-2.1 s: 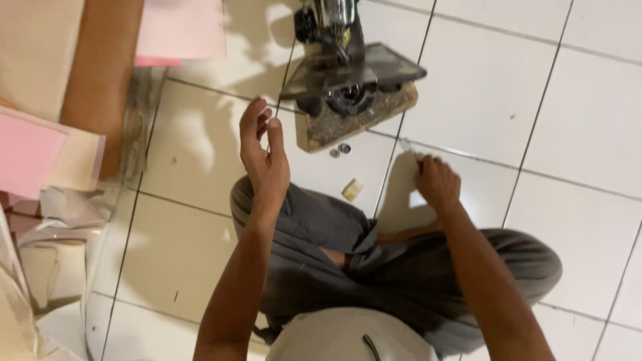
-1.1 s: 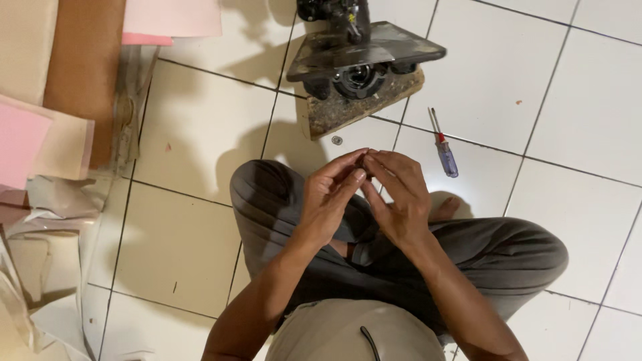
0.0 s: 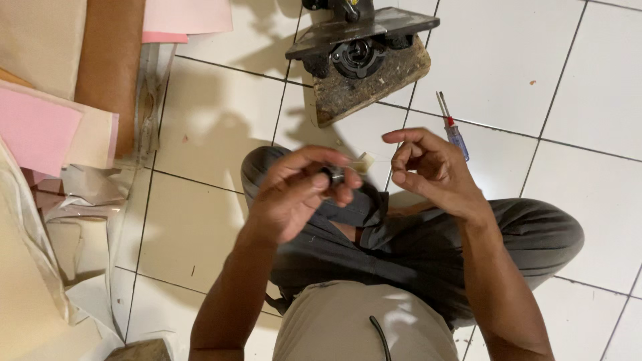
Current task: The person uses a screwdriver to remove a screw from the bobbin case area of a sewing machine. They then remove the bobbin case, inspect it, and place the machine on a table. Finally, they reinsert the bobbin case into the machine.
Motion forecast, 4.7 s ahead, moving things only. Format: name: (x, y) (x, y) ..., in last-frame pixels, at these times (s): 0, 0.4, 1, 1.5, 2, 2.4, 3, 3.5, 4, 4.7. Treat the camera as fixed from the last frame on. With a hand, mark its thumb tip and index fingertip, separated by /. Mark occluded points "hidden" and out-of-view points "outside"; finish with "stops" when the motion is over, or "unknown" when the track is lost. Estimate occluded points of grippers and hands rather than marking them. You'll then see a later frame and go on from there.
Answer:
metal bobbin case: (334, 175) (322, 197) (276, 156) (354, 153) (400, 184) (394, 153) (393, 168) (411, 201) (401, 209) (412, 198)
small metal bobbin with thread: (344, 115) (344, 115) (344, 115) (395, 155) (413, 186) (400, 158) hidden hidden hidden hidden
left hand: (325, 180)/(343, 167) (310, 201)/(324, 172) (262, 155)/(275, 135) (349, 165)/(350, 134) (393, 202)/(400, 168) (393, 177)/(403, 137) (382, 175)/(400, 148) (396, 199)/(424, 193) (390, 200)/(396, 192) (401, 197)/(421, 184)
right hand: (397, 167)/(392, 150) (403, 142)/(399, 145) (382, 142)/(383, 127) (400, 171)/(420, 148) (408, 202)/(424, 190) (394, 191)/(407, 178) (474, 189)/(481, 187) (505, 153)/(488, 173) (484, 162)/(476, 183) (456, 168)/(455, 172)

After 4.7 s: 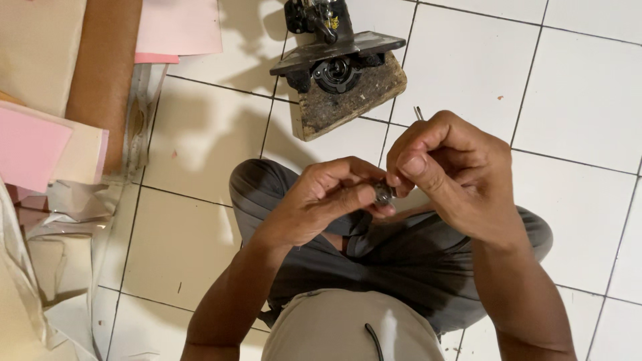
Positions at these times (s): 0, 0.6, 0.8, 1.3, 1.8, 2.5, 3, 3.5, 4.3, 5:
metal bobbin case: (383, 194) (388, 203) (376, 198) (378, 206) (349, 165) (372, 187) (359, 208) (361, 195) (357, 201) (380, 192)
left hand: (370, 190)/(390, 180) (399, 220)/(399, 187) (390, 212)/(387, 185) (391, 220)/(390, 192) (371, 174)/(365, 154) (380, 201)/(382, 170) (357, 214)/(366, 192) (355, 205)/(361, 184) (346, 210)/(356, 187) (380, 210)/(388, 174)
right hand: (413, 159)/(414, 164) (463, 246)/(457, 240) (458, 222)/(460, 219) (437, 191)/(430, 189) (445, 196)/(437, 200) (414, 180)/(406, 176) (380, 222)/(390, 230) (392, 209)/(407, 223) (390, 198)/(401, 210) (399, 211)/(398, 210)

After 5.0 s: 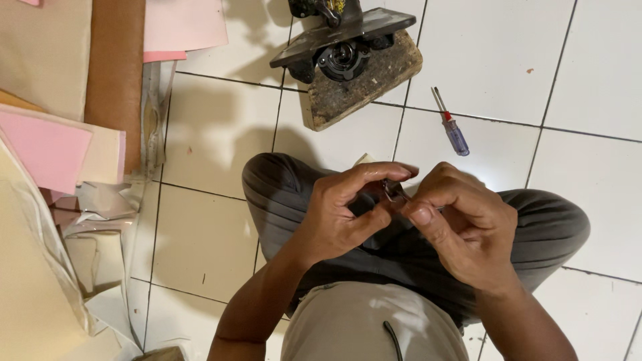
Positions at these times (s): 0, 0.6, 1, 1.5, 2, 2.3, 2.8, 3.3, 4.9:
screwdriver with purple and red handle: (450, 124) (450, 124) (450, 124) (450, 124) (450, 124) (450, 124) (450, 124) (450, 124) (441, 166)
metal bobbin case: (392, 190) (335, 112) hidden hidden hidden hidden hidden (389, 189) hidden
left hand: (393, 209)/(401, 170) (341, 110)/(339, 93) (392, 148)/(394, 161) (395, 167)/(404, 187) (392, 176)/(419, 132) (395, 190)/(413, 178) (397, 202)/(418, 195) (402, 203)/(411, 186) (393, 113)/(389, 108)
right hand: (413, 211)/(411, 209) (559, 183)/(530, 184) outside (511, 188)/(502, 209) (494, 143)/(520, 108) (429, 199)/(419, 179) (411, 208)/(395, 180) (418, 189)/(418, 177) (444, 160)/(462, 142)

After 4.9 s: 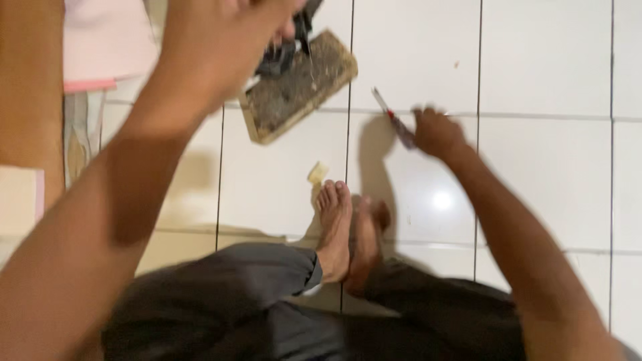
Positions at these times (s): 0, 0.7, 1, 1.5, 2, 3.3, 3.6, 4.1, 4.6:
screwdriver with purple and red handle: (396, 124) (351, 31) (351, 31) (351, 31) (351, 31) (351, 31) hidden hidden hidden
black sewing machine: (291, 40) (291, 40) (291, 40) (291, 40) (291, 40) outside (377, 26) outside outside
right hand: (399, 125)/(414, 106) outside outside outside outside outside outside unknown

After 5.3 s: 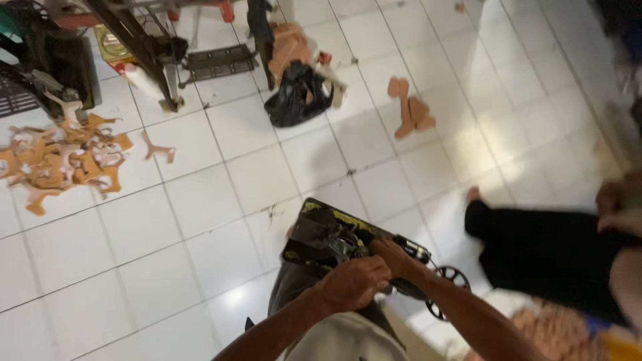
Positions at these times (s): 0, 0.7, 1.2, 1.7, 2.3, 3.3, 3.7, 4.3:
black sewing machine: (363, 255) (480, 32) outside outside outside outside outside outside
left hand: (385, 288)/(386, 279) outside outside outside outside outside outside outside
right hand: (370, 270)/(370, 249) (478, 66)/(459, 50) outside outside outside outside outside outside

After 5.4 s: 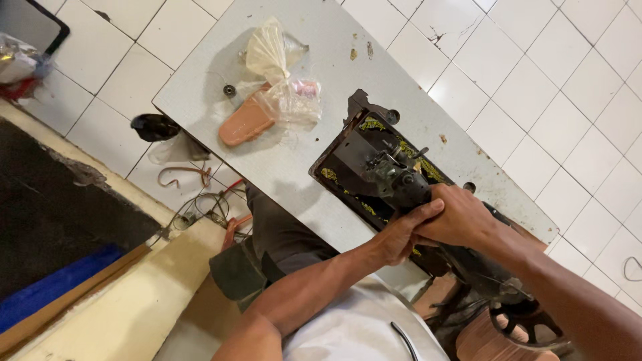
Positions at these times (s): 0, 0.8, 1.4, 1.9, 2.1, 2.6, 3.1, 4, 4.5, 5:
black sewing machine: (416, 201) (417, 196) (427, 205) (428, 211) (430, 214) (441, 222) (429, 230) (444, 212) (436, 216) (439, 215)
left hand: (436, 204)/(446, 204) (439, 203)/(445, 204) (424, 207)/(440, 206) (437, 226)/(448, 216) (433, 227)/(444, 216) (424, 246)/(435, 233) (407, 255)/(416, 243) (428, 226)/(429, 218) (422, 230)/(421, 223) (426, 229)/(423, 221)
right hand: (419, 230)/(431, 219) (416, 229)/(433, 216) (441, 257)/(448, 216) (445, 276)/(452, 246) (439, 272)/(450, 245) (497, 223)/(496, 209) (460, 206)/(450, 201) (478, 216)/(457, 202) (480, 217)/(465, 201) (504, 227)/(486, 206)

